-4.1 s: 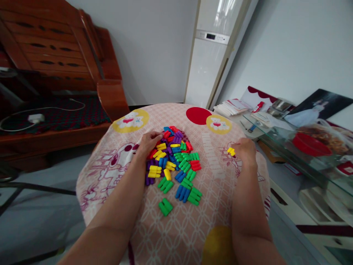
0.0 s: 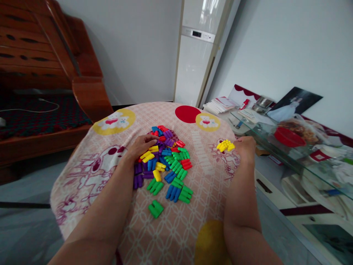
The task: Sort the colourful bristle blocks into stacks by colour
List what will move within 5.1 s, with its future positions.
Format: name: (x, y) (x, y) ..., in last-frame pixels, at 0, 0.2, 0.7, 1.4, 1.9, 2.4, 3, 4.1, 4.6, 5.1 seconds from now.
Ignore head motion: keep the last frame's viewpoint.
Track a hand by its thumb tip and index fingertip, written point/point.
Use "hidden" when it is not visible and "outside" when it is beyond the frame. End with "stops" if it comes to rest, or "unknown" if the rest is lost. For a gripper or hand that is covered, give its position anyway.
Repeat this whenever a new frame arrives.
yellow bristle block: hidden hidden hidden (173, 143) (229, 144) (229, 146) (229, 148) hidden hidden hidden
yellow bristle block: (161, 166) (161, 166) (161, 166) (161, 166) (161, 166) (161, 166) (161, 166) (221, 139) (222, 143) (222, 143)
right hand: (236, 143)/(234, 143) (235, 147)/(233, 145) (207, 134)/(205, 134) (176, 144)/(173, 139) (233, 140)/(232, 139) unknown

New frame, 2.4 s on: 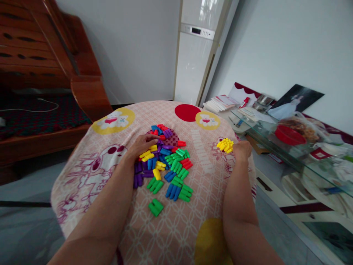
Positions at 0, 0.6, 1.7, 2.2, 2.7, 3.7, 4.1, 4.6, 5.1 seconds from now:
yellow bristle block: (161, 166) (161, 166) (221, 137) (222, 141) (222, 141) (222, 141) (222, 141) hidden hidden
yellow bristle block: (147, 155) (147, 155) (147, 155) (147, 155) (147, 155) (147, 155) (143, 154) (198, 147) (227, 154)
left hand: (159, 141)/(160, 140) (159, 141)/(161, 140) (160, 141)/(161, 140) (159, 141)/(161, 140) (158, 141)/(160, 140) (155, 135)/(158, 139) (155, 134)/(157, 140) (156, 135)/(158, 140) (157, 138)/(156, 143)

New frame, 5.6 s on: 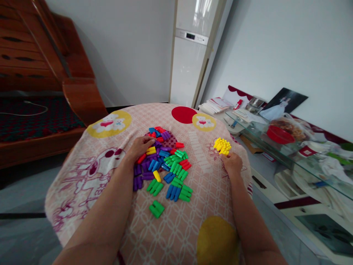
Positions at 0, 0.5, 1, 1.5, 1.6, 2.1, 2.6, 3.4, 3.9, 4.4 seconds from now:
yellow bristle block: (151, 150) (151, 150) (151, 150) (164, 139) (178, 142) (187, 149) (189, 150) (220, 150) stops
left hand: (156, 141)/(156, 142) (155, 141)/(156, 142) (152, 141)/(153, 140) (166, 143)/(164, 141) (177, 146)/(176, 143) (190, 156)/(186, 152) (190, 156)/(187, 157) (179, 145)/(180, 146) (179, 145)/(180, 146) (161, 135)/(162, 136)
right hand: (222, 154)/(226, 156) (223, 153)/(228, 154) (226, 156)/(226, 157) (216, 153)/(216, 154) (205, 154)/(204, 154) (189, 156)/(188, 154) (191, 156)/(191, 155) (224, 150)/(223, 150) (220, 151)/(222, 150) (218, 150)/(220, 148)

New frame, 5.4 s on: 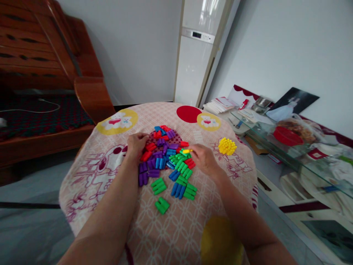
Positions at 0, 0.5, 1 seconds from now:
yellow bristle block: (186, 151) (221, 141) (225, 143)
right hand: (192, 153)/(187, 152) (224, 139)/(220, 139) (198, 150)/(198, 146)

